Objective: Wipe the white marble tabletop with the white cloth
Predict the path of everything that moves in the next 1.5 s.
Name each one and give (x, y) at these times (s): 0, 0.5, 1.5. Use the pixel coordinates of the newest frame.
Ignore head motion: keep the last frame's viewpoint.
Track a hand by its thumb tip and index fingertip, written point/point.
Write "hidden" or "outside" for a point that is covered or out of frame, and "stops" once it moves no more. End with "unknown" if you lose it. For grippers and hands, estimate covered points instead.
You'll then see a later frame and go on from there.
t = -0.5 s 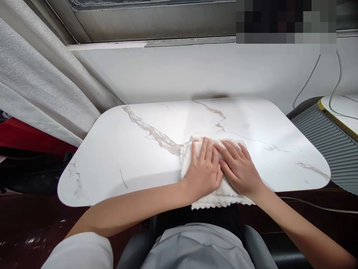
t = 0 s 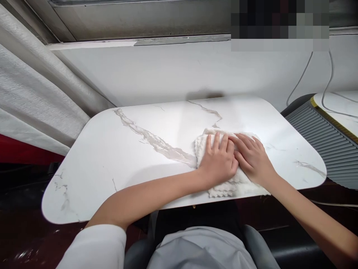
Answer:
white cloth with scalloped edges: (230, 164) (211, 122) (221, 111)
left hand: (234, 157)/(231, 140) (213, 114)/(212, 108) (223, 101)/(221, 97)
right hand: (236, 151)/(225, 137) (217, 111)/(210, 106) (227, 99)/(220, 95)

